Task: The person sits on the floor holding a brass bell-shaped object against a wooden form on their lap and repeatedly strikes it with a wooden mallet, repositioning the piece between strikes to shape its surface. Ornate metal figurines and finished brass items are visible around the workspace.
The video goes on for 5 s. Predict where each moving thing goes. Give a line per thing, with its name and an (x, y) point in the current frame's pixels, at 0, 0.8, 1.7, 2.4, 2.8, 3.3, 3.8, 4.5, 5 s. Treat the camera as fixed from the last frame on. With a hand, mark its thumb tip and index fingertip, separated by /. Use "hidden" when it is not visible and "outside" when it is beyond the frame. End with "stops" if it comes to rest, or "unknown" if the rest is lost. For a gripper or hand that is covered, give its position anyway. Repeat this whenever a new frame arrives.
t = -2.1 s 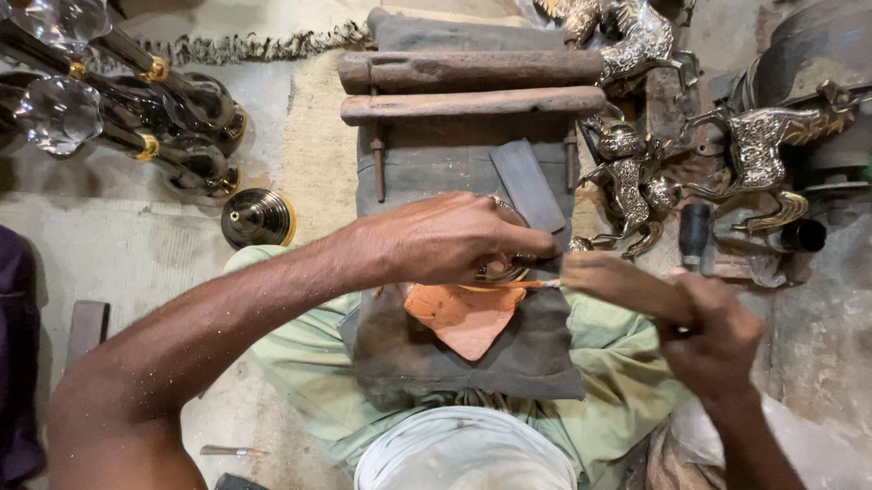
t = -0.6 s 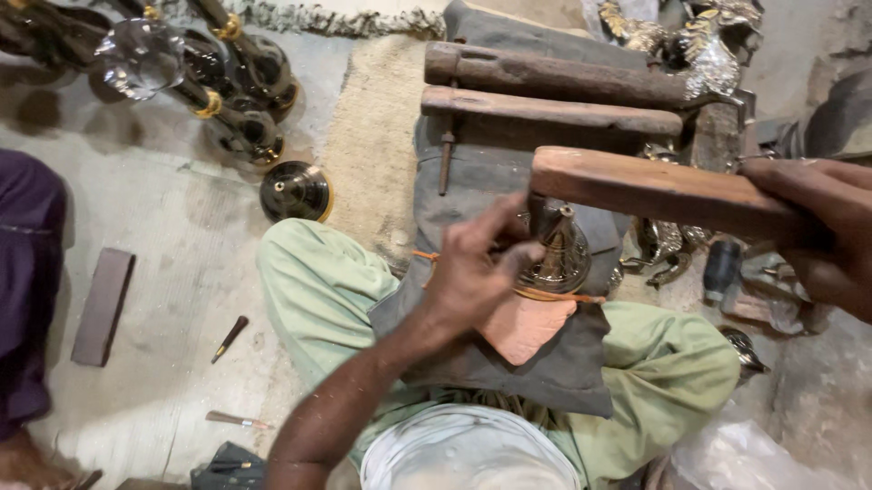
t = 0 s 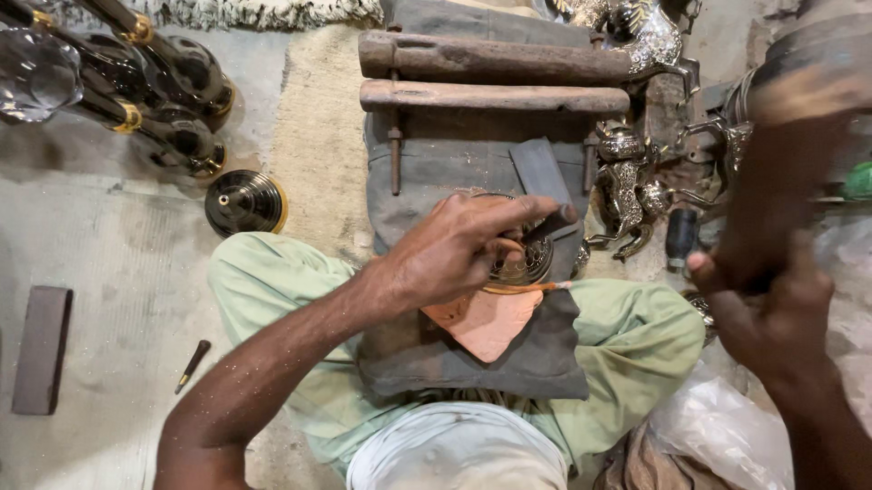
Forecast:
wooden mallet stick: (773, 184) (793, 279) (809, 367) (657, 221) (632, 183) (646, 195) (796, 219) (770, 367) (867, 349)
dark metal engraving chisel: (545, 227) (570, 256) (577, 294) (520, 240) (511, 222) (502, 226) (560, 239) (569, 289) (577, 274)
left hand: (513, 246)/(555, 204) (530, 288)/(576, 243) (530, 287)/(593, 286) (510, 256)/(557, 212) (498, 252)/(512, 194) (495, 243)/(501, 188) (528, 261)/(570, 217) (516, 298)/(590, 275) (535, 275)/(611, 266)
right hand: (699, 262)/(751, 238) (695, 316)/(730, 322) (690, 329)/(735, 331) (762, 264)/(746, 212) (755, 238)/(708, 165) (752, 245)/(740, 174) (750, 287)/(801, 265) (725, 321)/(760, 321) (759, 311)/(826, 307)

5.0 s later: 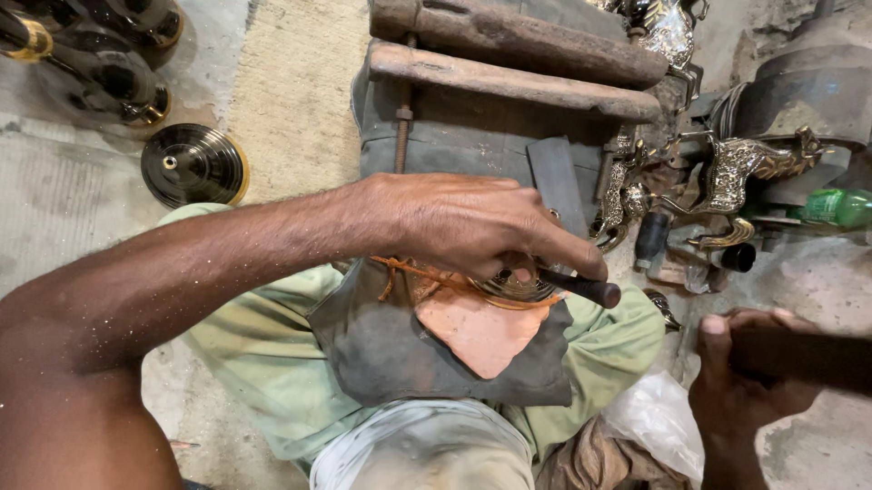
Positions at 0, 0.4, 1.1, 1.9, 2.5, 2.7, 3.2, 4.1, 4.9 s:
wooden mallet stick: (807, 363) (741, 266) (595, 131) (664, 104) (812, 257) (816, 243) (682, 93) (666, 167) (743, 251)
dark metal engraving chisel: (578, 286) (557, 248) (472, 212) (503, 231) (582, 265) (574, 254) (509, 229) (522, 227) (568, 258)
left hand: (533, 282)/(614, 281) (500, 245)/(586, 230) (485, 249)/(476, 186) (488, 254)/(496, 209) (530, 276)/(606, 241) (517, 262)/(594, 233) (498, 257)/(507, 198) (500, 252)/(519, 189) (517, 281)/(600, 233)
right hand: (719, 321)/(777, 323) (721, 311)/(741, 292) (753, 188)/(703, 134) (743, 187)/(738, 154) (749, 247)/(795, 229) (744, 234)/(779, 205) (766, 181)/(727, 115) (779, 185)/(758, 128) (749, 233)/(789, 205)

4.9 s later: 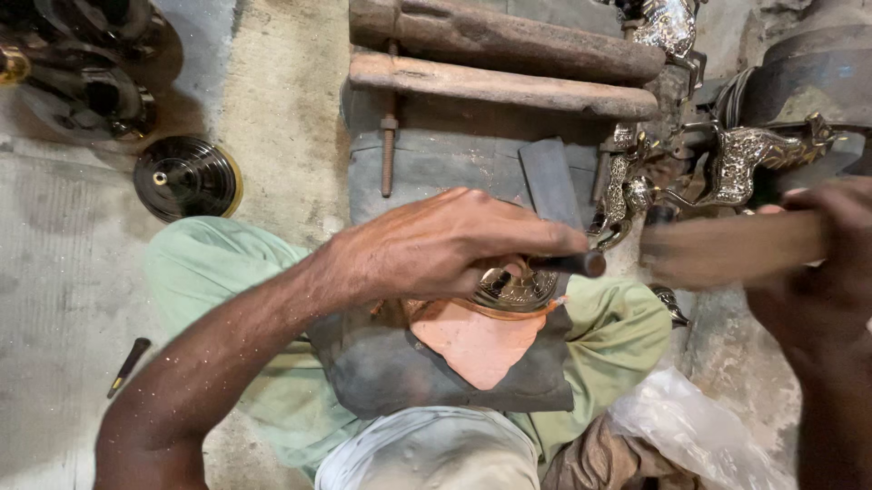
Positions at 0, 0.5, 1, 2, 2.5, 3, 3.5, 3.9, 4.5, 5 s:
wooden mallet stick: (749, 248) (685, 74) (631, 129) (827, 219) (647, 146) (631, 129) (722, 84) (690, 183) (859, 136) (642, 125)
dark metal engraving chisel: (564, 264) (495, 205) (494, 199) (547, 253) (505, 198) (492, 189) (516, 194) (533, 208) (544, 220) (516, 181)
left hand: (514, 287)/(596, 239) (489, 246)/(496, 179) (491, 236)/(498, 175) (510, 260)/(572, 239) (498, 235)/(514, 165) (495, 229)/(503, 169) (503, 235)/(520, 169) (514, 238)/(563, 178) (507, 239)/(564, 200) (506, 228)/(518, 165)
right hand: (756, 229)/(798, 199) (774, 169)/(744, 98) (770, 164)/(740, 82) (750, 222)/(797, 195) (777, 187)/(757, 113) (766, 160)/(725, 87) (763, 168)/(768, 99) (776, 227)/(778, 167) (775, 212)/(807, 169) (766, 181)/(747, 119)

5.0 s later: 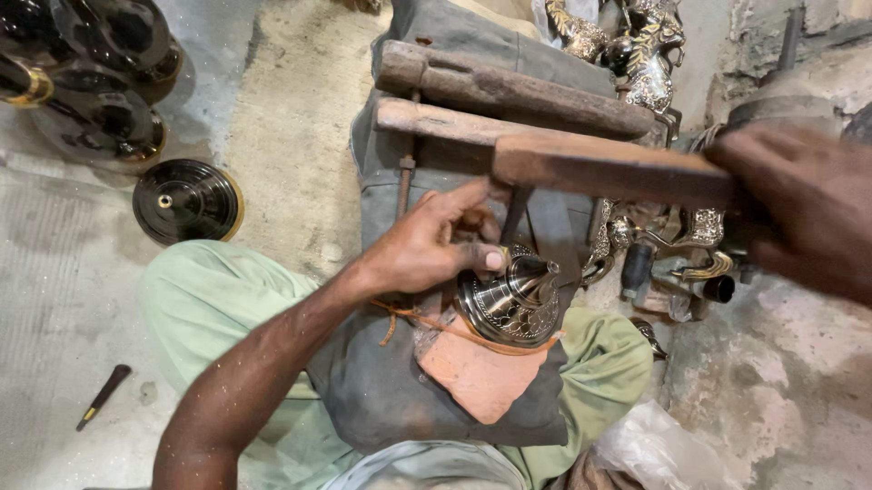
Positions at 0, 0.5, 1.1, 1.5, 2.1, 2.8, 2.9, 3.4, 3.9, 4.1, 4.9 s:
wooden mallet stick: (627, 170) (665, 126) (660, 190) (766, 208) (799, 157) (639, 163) (657, 152) (694, 131) (673, 177) (651, 204) (529, 281)
dark metal engraving chisel: (514, 218) (524, 203) (539, 222) (557, 248) (549, 232) (522, 206) (526, 194) (538, 200) (537, 207) (505, 183) (444, 149)
left hand: (504, 262)/(516, 203) (511, 253)/(526, 188) (519, 261)/(545, 204) (523, 271)/(576, 230) (527, 264)/(568, 207) (516, 250)/(531, 196) (516, 238)/(534, 180) (522, 247)/(546, 192) (522, 246)/(553, 207) (494, 230)/(510, 170) (459, 203)/(442, 179)
right hand: (737, 227)/(720, 172) (736, 210)/(738, 145) (749, 236)/(755, 205) (762, 259)/(793, 231) (749, 252)/(793, 209) (745, 229)/(733, 169) (738, 220)/(725, 163) (751, 209)/(746, 153) (756, 237)/(749, 183) (713, 268)/(721, 222) (503, 330)/(519, 312)

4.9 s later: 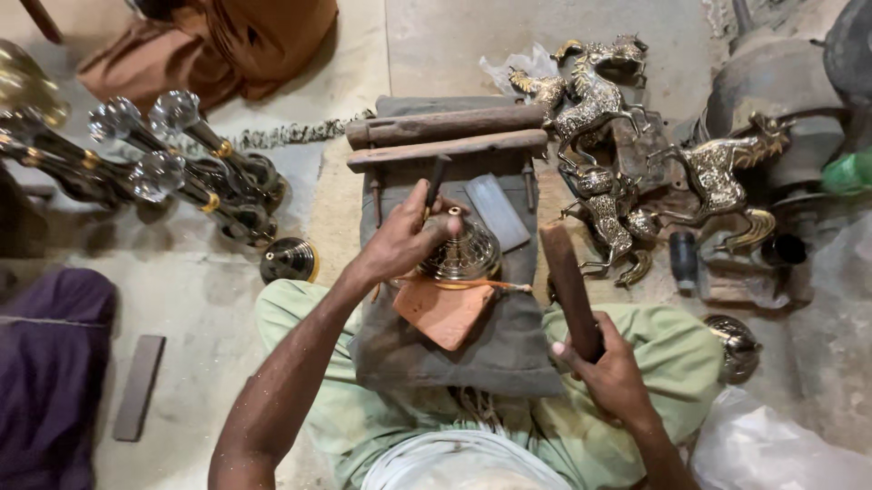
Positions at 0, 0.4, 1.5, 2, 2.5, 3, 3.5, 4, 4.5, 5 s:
wooden mallet stick: (571, 293) (540, 291) (539, 227) (540, 228) (553, 214) (569, 206) (567, 238) (632, 209) (599, 256) (606, 257)
dark metal engraving chisel: (435, 185) (418, 179) (456, 229) (455, 238) (460, 236) (465, 241) (469, 247) (477, 248) (488, 252) (492, 254)
left hand: (457, 221)/(441, 208) (435, 216)/(412, 204) (416, 256)/(459, 209) (415, 263)/(454, 218) (422, 260)/(465, 216) (428, 266)/(471, 222) (449, 267)/(475, 232) (448, 267)/(485, 233) (452, 271)/(496, 235) (475, 268)/(506, 236)
right hand: (554, 344)/(572, 328) (529, 342)/(547, 323) (563, 279)/(573, 231) (608, 263)/(595, 209) (606, 263)/(601, 210) (607, 260)/(603, 213) (617, 269)/(618, 229) (625, 265)/(647, 222) (663, 294)/(655, 240) (657, 292)/(659, 243)

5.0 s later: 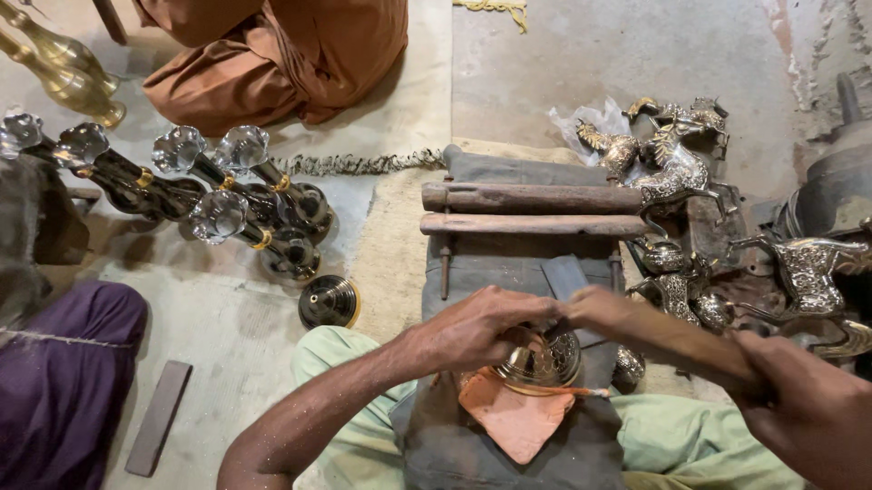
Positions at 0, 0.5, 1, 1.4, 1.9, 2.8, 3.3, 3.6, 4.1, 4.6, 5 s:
wooden mallet stick: (668, 340) (766, 345) (770, 353) (860, 376) (761, 414) (743, 378) (728, 301) (654, 341) (747, 439) (646, 441) (790, 429)
dark metal engraving chisel: (553, 332) (566, 337) (573, 343) (581, 351) (588, 358) (561, 332) (549, 327) (550, 334) (592, 377) (591, 397) (601, 384)
left hand: (531, 343)/(571, 315) (537, 353)/(576, 325) (539, 358)/(585, 336) (536, 355)/(587, 337) (545, 359)/(600, 346) (550, 367)/(572, 317) (517, 348)/(559, 303) (522, 356)/(570, 317) (550, 385)/(603, 362) (555, 388)/(610, 396) (557, 384)/(632, 383)
right hand: (725, 390)/(734, 338) (749, 393)/(802, 353) (766, 428)/(801, 369) (786, 434)/(859, 378) outside/(868, 423) (716, 450)/(768, 407) (699, 380)/(726, 337) (719, 413)/(726, 353) (688, 459)/(735, 445) (659, 485)/(684, 448) (708, 452)/(743, 451)

